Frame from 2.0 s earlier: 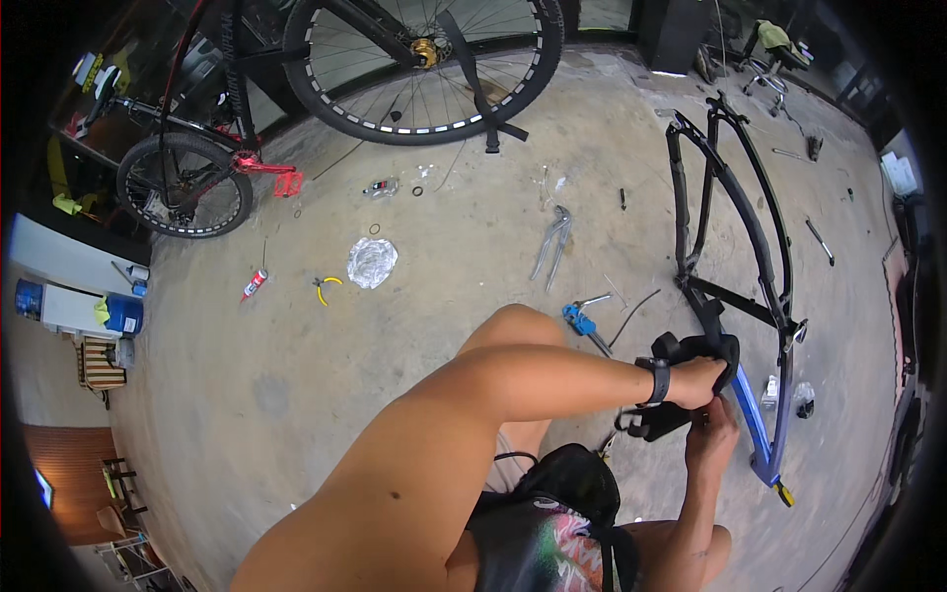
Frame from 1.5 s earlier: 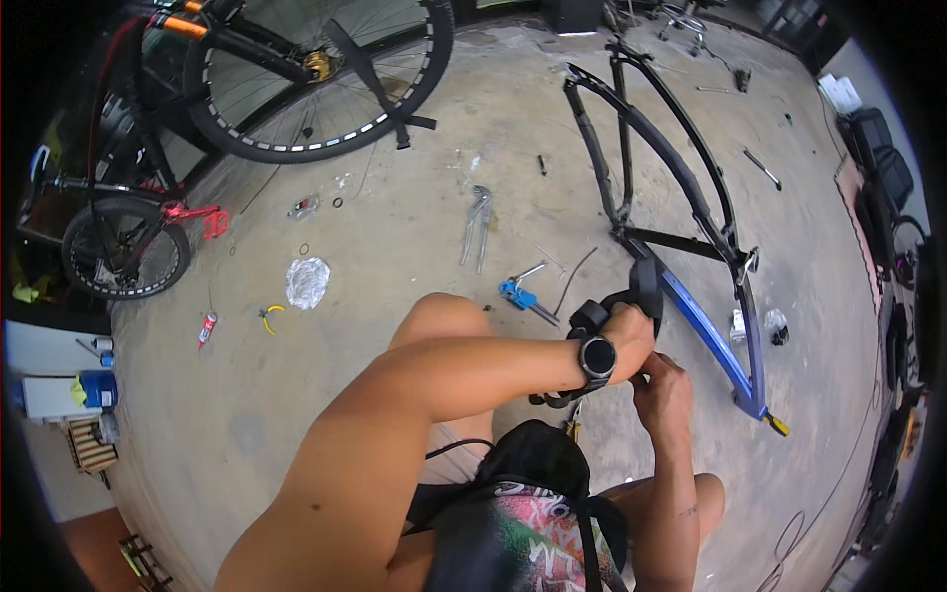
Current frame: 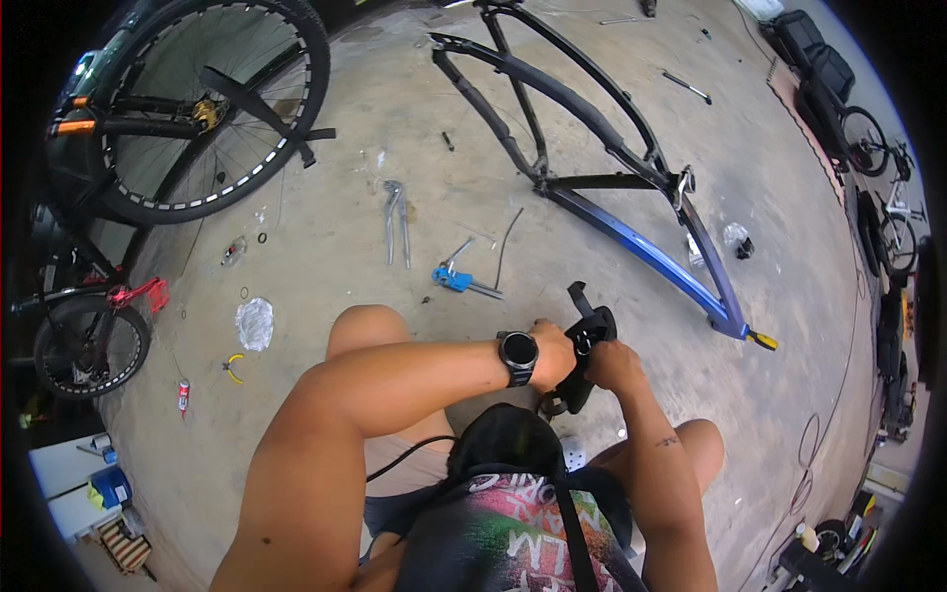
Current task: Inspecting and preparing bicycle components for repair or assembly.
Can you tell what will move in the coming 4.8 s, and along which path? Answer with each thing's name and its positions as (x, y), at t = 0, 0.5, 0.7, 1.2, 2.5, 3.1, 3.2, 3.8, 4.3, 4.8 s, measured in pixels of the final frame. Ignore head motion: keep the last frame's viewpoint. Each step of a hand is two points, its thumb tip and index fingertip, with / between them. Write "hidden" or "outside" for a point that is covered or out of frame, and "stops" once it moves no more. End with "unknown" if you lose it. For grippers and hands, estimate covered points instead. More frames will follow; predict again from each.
thin silver steel cable: hidden hidden hidden hidden (545, 316) (617, 335) (624, 337) (646, 283) (639, 239) (670, 310)
left hand: (543, 375)/(549, 365) (506, 232)/(507, 223) (483, 183)/(477, 183) (443, 198)/(437, 182) (508, 313)/(513, 306) (554, 285)/(558, 280) (578, 330)/(585, 325) (602, 280)/(599, 274) (538, 173)/(535, 171) (587, 310)/(583, 305)
right hand: (590, 375)/(598, 366) (585, 374)/(599, 357) (609, 401)/(623, 376) (607, 435)/(618, 409) (543, 353)/(556, 319) (763, 314)/(756, 296) (710, 316)/(704, 294) (691, 307)/(681, 319) (734, 314)/(721, 312) (742, 302)/(742, 276)

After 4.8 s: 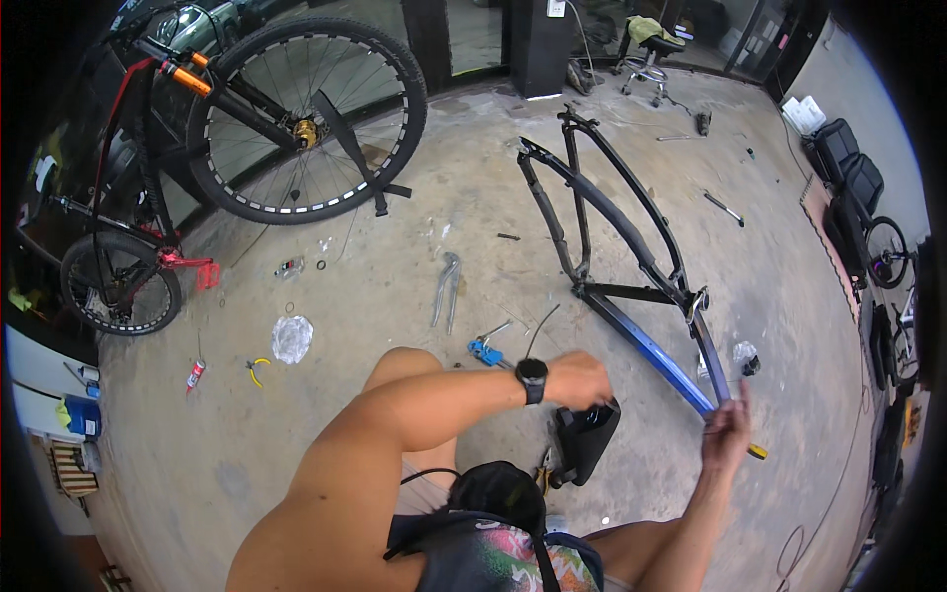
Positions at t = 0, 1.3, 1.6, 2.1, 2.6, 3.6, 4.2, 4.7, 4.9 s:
thin silver steel cable: (669, 407) (645, 401) (644, 398) (657, 402) (667, 418) (641, 394) (650, 415) (628, 390) (663, 412)
left hand: (599, 397)/(596, 393) (624, 414)/(625, 410) (630, 357)/(630, 353) (628, 402)/(629, 399) (618, 425)/(619, 423) (629, 396)/(633, 391) (608, 424)/(611, 424) (616, 368)/(620, 367) (608, 399)/(613, 397)
right hand: (733, 405)/(737, 384) (686, 389)/(674, 397) (672, 397)/(664, 414) (674, 392)/(661, 401) (728, 395)/(716, 392) (658, 393)/(646, 401) (694, 388)/(685, 384) (649, 395)/(635, 407) (691, 389)/(681, 391)

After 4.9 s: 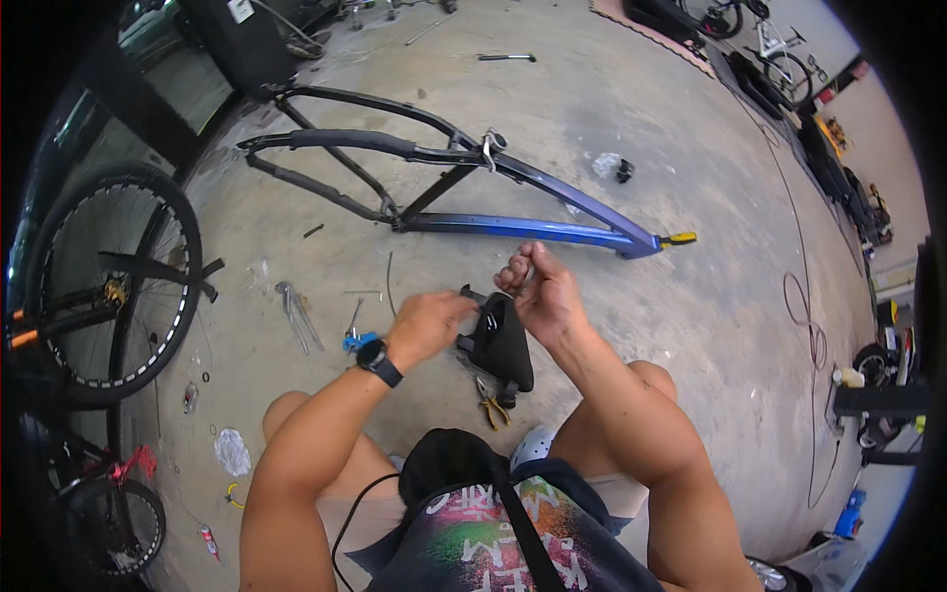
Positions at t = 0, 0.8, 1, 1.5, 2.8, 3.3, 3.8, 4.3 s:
thin silver steel cable: (524, 284) (480, 307) (475, 311) (478, 309) (490, 281) (500, 273) (508, 298) (494, 295)
left hand: (462, 311)/(468, 305) (475, 303)/(461, 299) (478, 301)/(466, 301) (468, 282)/(459, 283) (476, 259)/(466, 258) (475, 263)/(470, 265) (489, 288)/(488, 289) (471, 285)/(469, 287)
right hand: (534, 243)/(521, 254) (471, 295)/(479, 318) (484, 289)/(482, 313) (484, 281)/(479, 295) (499, 249)/(486, 255) (511, 251)/(502, 263) (502, 262)/(489, 268) (494, 264)/(486, 277)

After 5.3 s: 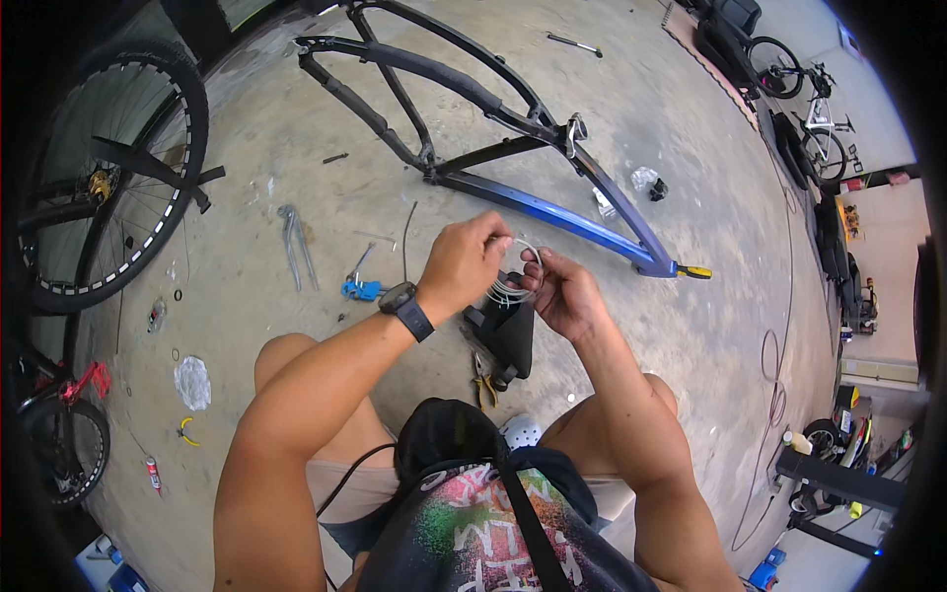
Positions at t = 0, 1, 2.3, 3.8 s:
thin silver steel cable: (513, 271) (506, 261) (530, 282) (535, 262)
left hand: (506, 241)/(505, 238) (492, 225)/(492, 226) (525, 255)/(522, 249) (521, 250)/(510, 239)

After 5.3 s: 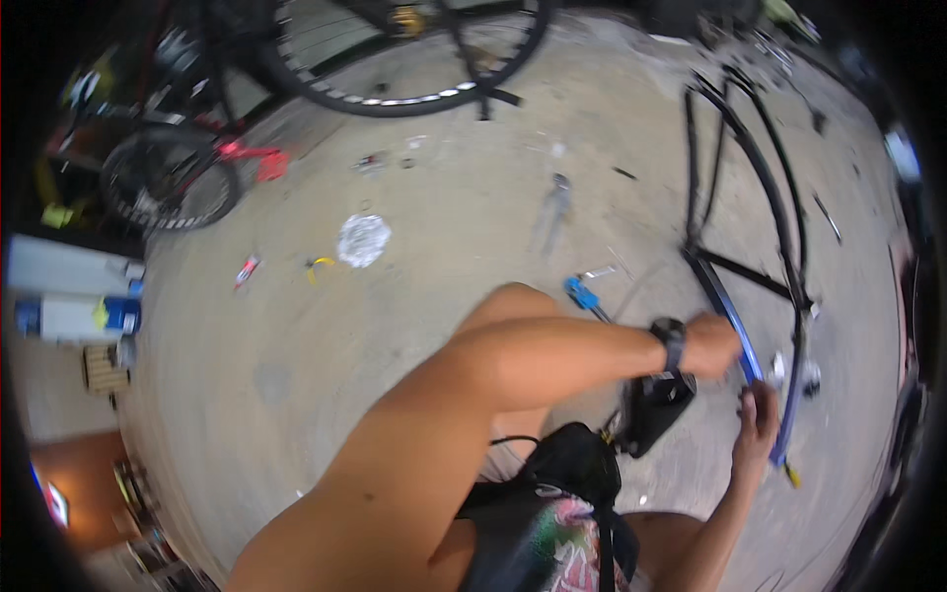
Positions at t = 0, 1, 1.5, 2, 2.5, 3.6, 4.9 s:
thin silver steel cable: (735, 377) (678, 326) (646, 352) (663, 387) hidden (659, 373) (659, 373)
short black cable housing: (631, 269) (631, 269) (631, 269) (631, 269) (631, 269) (630, 272) (752, 334)
left hand: (711, 358)/(713, 357) (677, 320)/(673, 317) (653, 346)/(650, 340) (673, 385)/(672, 382) (658, 371)/(653, 370) (613, 305)/(606, 295) (719, 313)/(715, 313)
right hand: (746, 392)/(750, 377) (802, 413)/(792, 402) (802, 411)/(792, 400) (800, 397)/(789, 391) (798, 404)/(788, 394) (786, 412)/(774, 403) (777, 374)/(767, 368)

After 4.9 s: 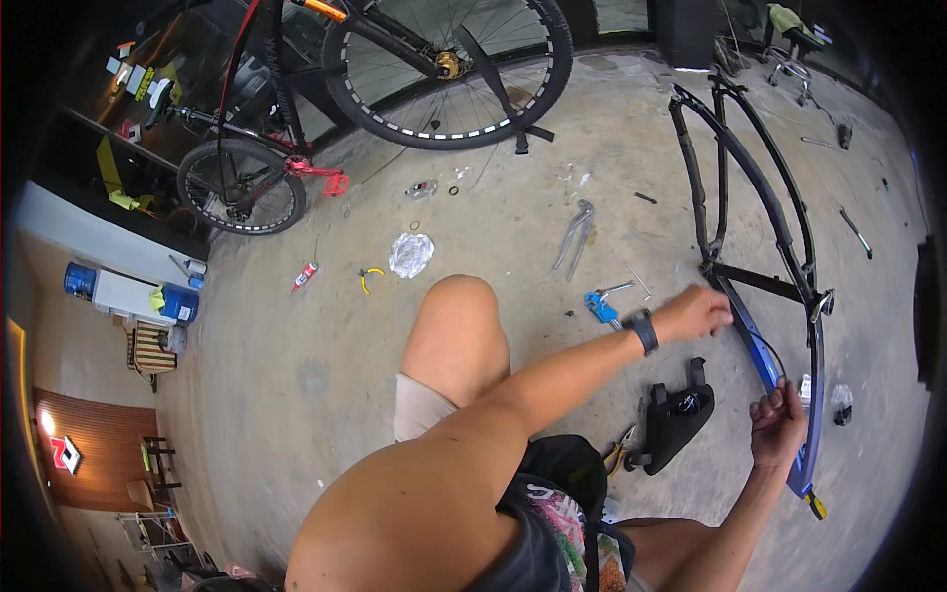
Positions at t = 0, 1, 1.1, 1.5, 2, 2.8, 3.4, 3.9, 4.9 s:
short black cable housing: (764, 343) (778, 372) (742, 371) (679, 285) hidden hidden (611, 376) (569, 277) (626, 248)
long black cable housing: (388, 163) (388, 163) (388, 163) (388, 163) (388, 163) (388, 163) (403, 160) (393, 198) (522, 257)
left hand: (727, 321)/(725, 322) (690, 369)/(688, 369) (672, 354)/(671, 353) (474, 307)/(473, 282) (359, 304)/(356, 305) (400, 179)/(391, 171) (402, 176)/(400, 173) (386, 231)/(387, 229) (472, 254)/(477, 250)
right hand: (791, 385)/(780, 379) (774, 329)/(756, 320) (747, 307)/(726, 304) (649, 271)/(639, 271) (669, 327)/(676, 336) (616, 379)/(618, 378) (650, 432)/(655, 439) (632, 355)/(639, 360) (651, 260)/(637, 257)

